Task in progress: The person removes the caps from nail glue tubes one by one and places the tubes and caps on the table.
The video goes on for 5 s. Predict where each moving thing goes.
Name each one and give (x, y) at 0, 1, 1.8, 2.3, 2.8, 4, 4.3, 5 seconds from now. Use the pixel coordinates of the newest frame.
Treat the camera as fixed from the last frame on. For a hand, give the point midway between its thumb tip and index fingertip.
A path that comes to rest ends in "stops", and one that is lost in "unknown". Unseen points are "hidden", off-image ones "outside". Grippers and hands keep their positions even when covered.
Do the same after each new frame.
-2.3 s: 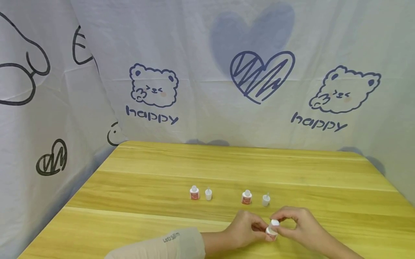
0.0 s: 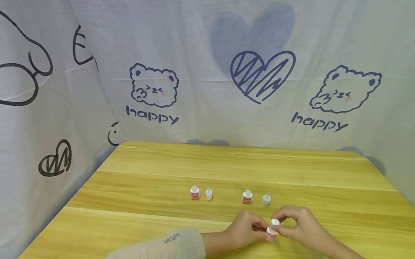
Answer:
white nail glue brush cap: (275, 224) (276, 224) (276, 224) (277, 221) (280, 221) (285, 221) (286, 221) (292, 229)
right hand: (266, 220) (266, 221) (266, 219) (267, 216) (271, 216) (277, 215) (279, 216) (280, 225)

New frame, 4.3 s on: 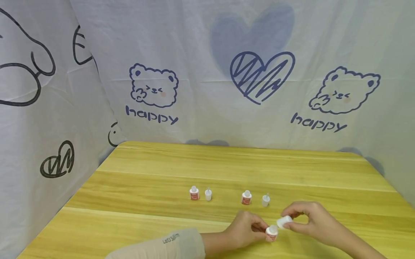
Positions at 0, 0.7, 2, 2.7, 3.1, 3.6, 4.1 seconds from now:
white nail glue brush cap: (285, 222) (290, 229) (288, 231) (290, 233) (292, 235) (294, 237) (295, 237)
right hand: (277, 216) (278, 225) (279, 225) (282, 227) (283, 230) (286, 230) (288, 231)

